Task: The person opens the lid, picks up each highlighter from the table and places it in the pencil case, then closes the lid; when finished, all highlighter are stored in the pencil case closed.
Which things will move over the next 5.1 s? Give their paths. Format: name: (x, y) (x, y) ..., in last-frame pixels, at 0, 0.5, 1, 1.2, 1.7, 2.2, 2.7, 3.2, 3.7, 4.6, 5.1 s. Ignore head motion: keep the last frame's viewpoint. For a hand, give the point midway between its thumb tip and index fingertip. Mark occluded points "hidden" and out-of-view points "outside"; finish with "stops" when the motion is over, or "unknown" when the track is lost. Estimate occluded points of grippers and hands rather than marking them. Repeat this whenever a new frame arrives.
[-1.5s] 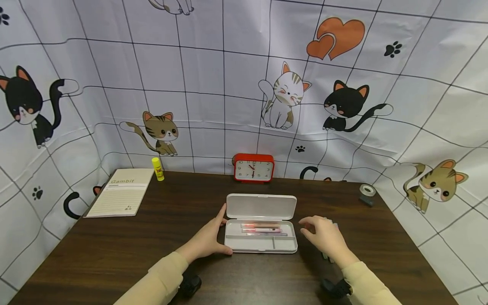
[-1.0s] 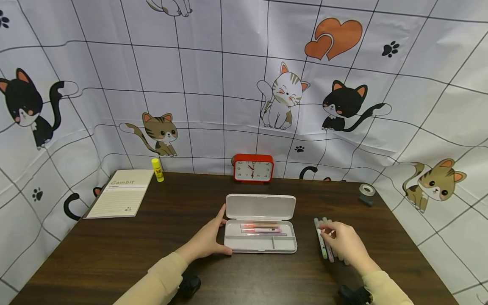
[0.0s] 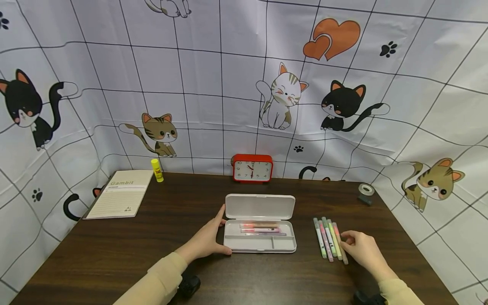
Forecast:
peach highlighter: (340, 243) (343, 244) (347, 242) (347, 240) (337, 235) (313, 228) (298, 230) (282, 230) (267, 229) stops
right hand: (338, 239) (339, 240) (344, 243) (345, 241) (331, 234) (309, 228) (293, 229) (279, 230) (264, 230) (274, 228) (288, 231)

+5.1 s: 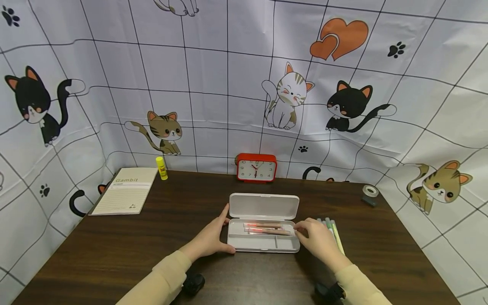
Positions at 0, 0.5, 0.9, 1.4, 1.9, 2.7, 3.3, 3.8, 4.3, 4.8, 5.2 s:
yellow highlighter: (339, 240) (339, 240) (339, 240) (339, 240) (339, 241) (346, 237) (338, 235) (326, 233) (315, 234) (301, 234) (287, 235)
right hand: (292, 231) (309, 233) (322, 236) (333, 238) (334, 238) (346, 240) (336, 236) (323, 233) (313, 235) (299, 235) (286, 235)

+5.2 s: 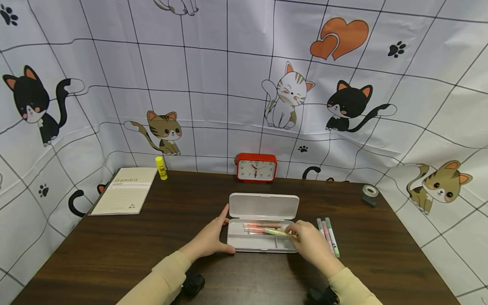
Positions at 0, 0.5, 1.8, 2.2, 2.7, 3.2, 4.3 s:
yellow highlighter: (287, 235) (269, 237) (254, 241) stops
right hand: (286, 235) (266, 236) (265, 234) (280, 235) (292, 236) (307, 238) (329, 241)

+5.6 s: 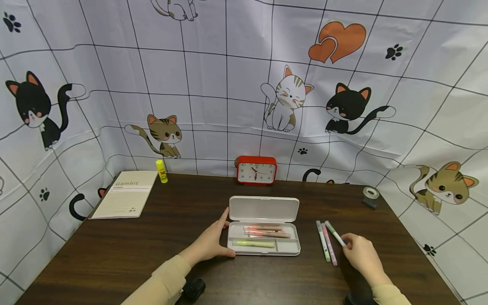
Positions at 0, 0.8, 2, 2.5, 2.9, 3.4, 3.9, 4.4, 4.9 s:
pale green highlighter with gray cap: (339, 238) (330, 235) (301, 238) (284, 239) (269, 243) (257, 244) (254, 249) stops
right hand: (340, 242) (332, 239) (302, 239) (286, 240) (275, 243) (261, 243) (259, 242) (269, 243) (286, 242)

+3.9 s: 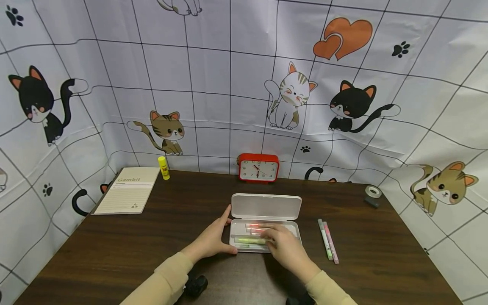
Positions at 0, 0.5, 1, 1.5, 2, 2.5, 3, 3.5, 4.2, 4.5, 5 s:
pink highlighter with gray cap: (331, 242) (331, 242) (331, 242) (331, 242) (331, 242) (332, 243) (333, 242) (335, 241) (339, 241) (336, 238) (317, 237)
right hand: (261, 240) (271, 240) (289, 240) (309, 241) (326, 242) (327, 246) (331, 246) (335, 248) (341, 247) (336, 244) (319, 241)

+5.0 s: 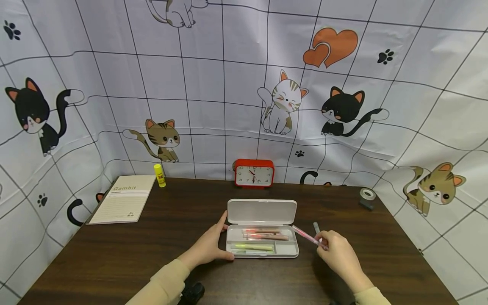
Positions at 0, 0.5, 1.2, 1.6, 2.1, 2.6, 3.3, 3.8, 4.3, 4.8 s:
pink highlighter with gray cap: (313, 240) (292, 239) (267, 242) (257, 244) (252, 248) stops
right hand: (315, 244) (296, 243) (274, 245) (262, 243) (260, 242) (269, 240) (292, 240) (313, 239) (319, 243) (323, 246)

